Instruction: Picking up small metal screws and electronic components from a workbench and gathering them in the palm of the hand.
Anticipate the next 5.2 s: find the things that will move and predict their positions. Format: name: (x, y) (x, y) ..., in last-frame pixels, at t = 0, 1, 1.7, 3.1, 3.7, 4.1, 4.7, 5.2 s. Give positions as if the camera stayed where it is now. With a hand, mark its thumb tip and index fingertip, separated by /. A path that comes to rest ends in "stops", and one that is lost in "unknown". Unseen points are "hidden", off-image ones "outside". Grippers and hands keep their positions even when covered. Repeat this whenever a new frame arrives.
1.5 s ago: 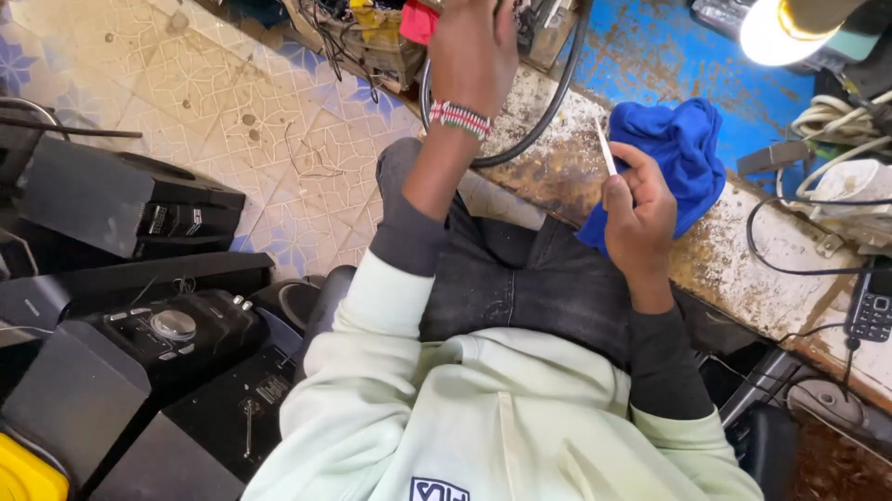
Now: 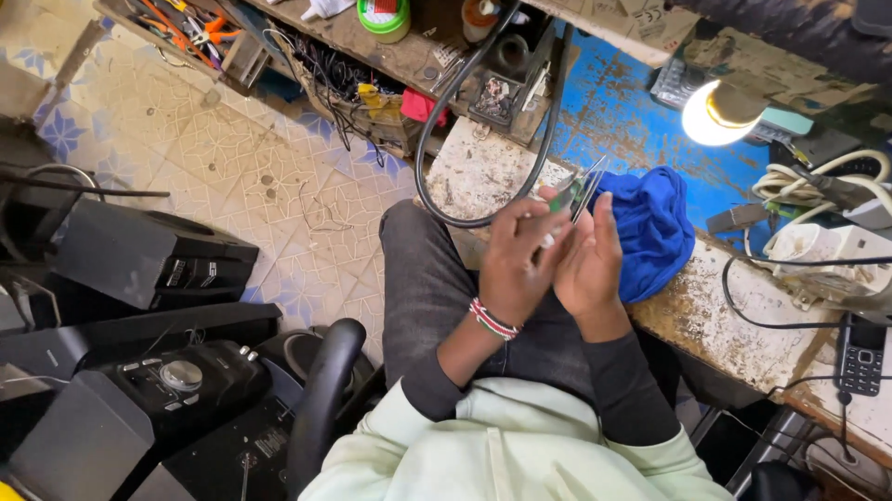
bunch of precision screwdrivers and tweezers: (574, 192) (583, 267) (616, 268) (609, 274) (587, 212) (597, 230) (594, 220) (492, 234)
small white rectangular part with yellow edge: hidden (539, 224) (474, 180) hidden hidden hidden hidden hidden
left hand: (566, 226)/(566, 207) (552, 236)/(576, 205) (483, 190)/(482, 153) outside (572, 262)/(568, 255) (580, 17)/(577, 46) (537, 80)/(554, 58) (497, 220)/(506, 204)
right hand: (606, 199)/(547, 184) (579, 241)/(561, 260) (613, 245)/(585, 246) (617, 250)/(579, 252) (575, 209)/(560, 204) (581, 224)/(575, 248) (583, 219)/(573, 211) (501, 252)/(492, 212)

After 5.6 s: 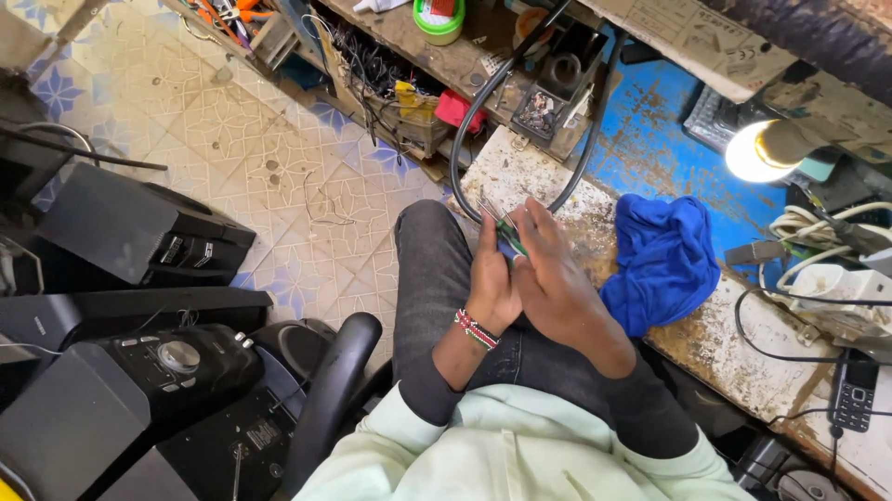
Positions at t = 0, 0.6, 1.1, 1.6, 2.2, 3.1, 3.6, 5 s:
bunch of precision screwdrivers and tweezers: (507, 235) (379, 256) (366, 229) (357, 226) (366, 232) (480, 275) (478, 273) (473, 272)
left hand: (488, 211)/(524, 213) (367, 219)/(385, 229) (380, 225)/(374, 230) (359, 234)/(354, 223) (374, 242)/(371, 241) (510, 280)/(511, 274) (507, 275)/(503, 281) (498, 274)/(499, 277)
right hand: (525, 261)/(521, 202) (568, 3)/(585, 13) (327, 85)/(313, 75) (142, 47)/(137, 39) (281, 132)/(281, 119) (577, 145)/(575, 131) (527, 116)/(529, 103) (534, 96)/(537, 87)

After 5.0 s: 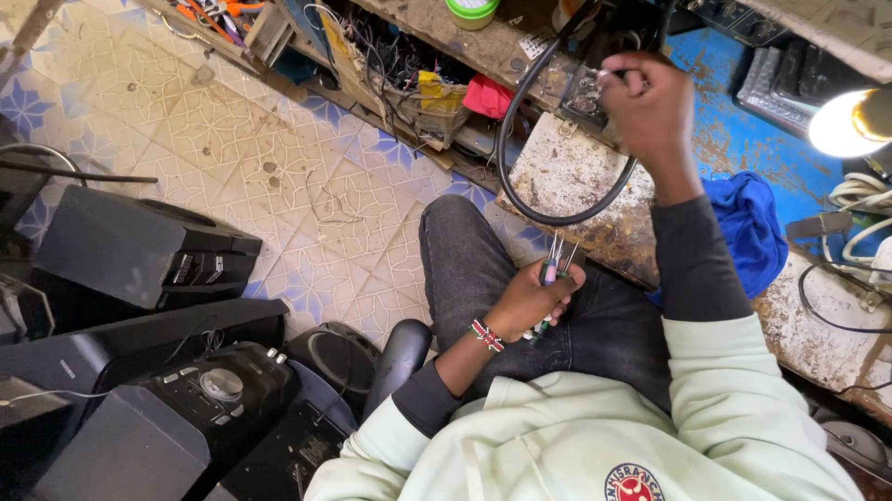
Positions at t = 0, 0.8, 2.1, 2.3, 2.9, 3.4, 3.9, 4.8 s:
bunch of precision screwdrivers and tweezers: (549, 277) (529, 258) (526, 256) (525, 256) (521, 257) (526, 254) (525, 253) (522, 261)
left hand: (578, 277)/(578, 280) (557, 248)/(555, 257) (556, 247)/(556, 251) (551, 249)/(554, 248) (548, 248)/(551, 250) (553, 245)/(553, 253) (550, 245)/(551, 252) (546, 243)/(548, 240)
right hand: (606, 83)/(607, 72) (590, 128)/(590, 112) (596, 118)/(594, 98) (739, 25)/(750, 29) unknown

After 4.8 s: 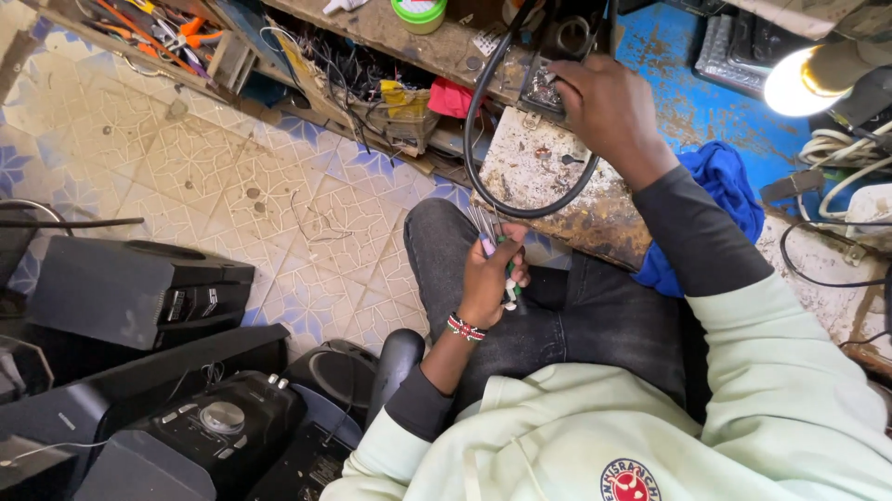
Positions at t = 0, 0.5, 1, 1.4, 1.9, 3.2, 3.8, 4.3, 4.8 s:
short white stick: hidden hidden hidden (616, 67) (597, 61) (578, 150) stops
right hand: (562, 86)/(554, 63) (578, 102)/(580, 111) (584, 82)/(602, 44) (624, 50)/(617, 45) (591, 72)/(605, 91) (576, 87)/(565, 65) (574, 84)/(561, 66) (605, 65)/(589, 56) (601, 79)/(585, 59)

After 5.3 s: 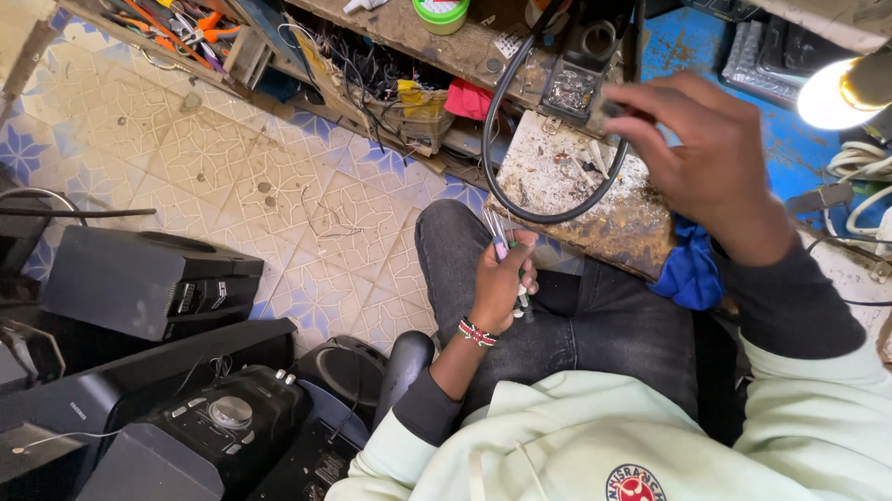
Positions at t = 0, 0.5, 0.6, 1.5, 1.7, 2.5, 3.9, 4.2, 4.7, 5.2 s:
bunch of precision screwdrivers and tweezers: (510, 259) (508, 257) (511, 257) (511, 254) (510, 256) (508, 256) (507, 259) (539, 264) (651, 200) (659, 203)
left hand: (529, 243)/(534, 241) (531, 243)/(534, 238) (532, 246)/(535, 240) (531, 244)/(534, 240) (531, 244)/(534, 241) (529, 245)/(533, 241) (532, 242)/(533, 245) (574, 262)/(568, 252) (681, 212)/(661, 183) (676, 216)/(653, 170)
right hand: (606, 122)/(606, 95) (786, 58)/(778, 43) (690, 81)/(680, 67) (554, 115)/(557, 84) (537, 116)/(554, 84) (544, 105)/(554, 100) (603, 96)/(591, 116) (583, 97)/(556, 87) (589, 88)/(574, 94) (586, 70)/(581, 67)

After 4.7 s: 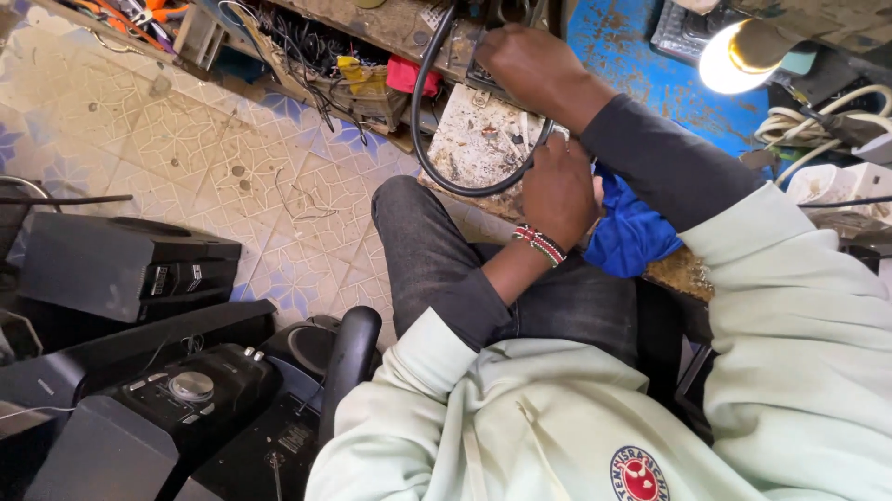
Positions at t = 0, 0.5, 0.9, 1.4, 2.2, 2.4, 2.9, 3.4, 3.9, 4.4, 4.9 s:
bunch of precision screwdrivers and tweezers: (580, 174) (571, 176) (546, 181) stops
cluster of small metal screws and connectors: hidden (493, 43) (463, 149) (418, 221) (389, 239) (386, 237) (383, 236) (384, 236) (389, 236) (390, 237) (398, 236)
tiny silver connector: hidden hidden hidden hidden hidden hidden (409, 240) (414, 240) (414, 241) (434, 228) (431, 228)
left hand: (600, 184)/(576, 155) (567, 187)/(550, 142) (434, 112)/(482, 82) (384, 182)/(435, 141) (330, 201)/(425, 173) (324, 199)/(421, 174) (319, 201)/(410, 169) (324, 200)/(408, 171) (328, 200)/(420, 174) (335, 200)/(421, 177) (346, 199)/(429, 177)
right hand: (507, 61)/(493, 68) (493, 44)/(491, 40) (469, 152)/(459, 128) (431, 206)/(402, 188) (403, 233)/(403, 223) (406, 227)/(403, 223) (413, 246)/(411, 234) (420, 244)/(412, 229) (422, 242)/(415, 235) (438, 224)/(434, 229) (435, 220)/(447, 239)

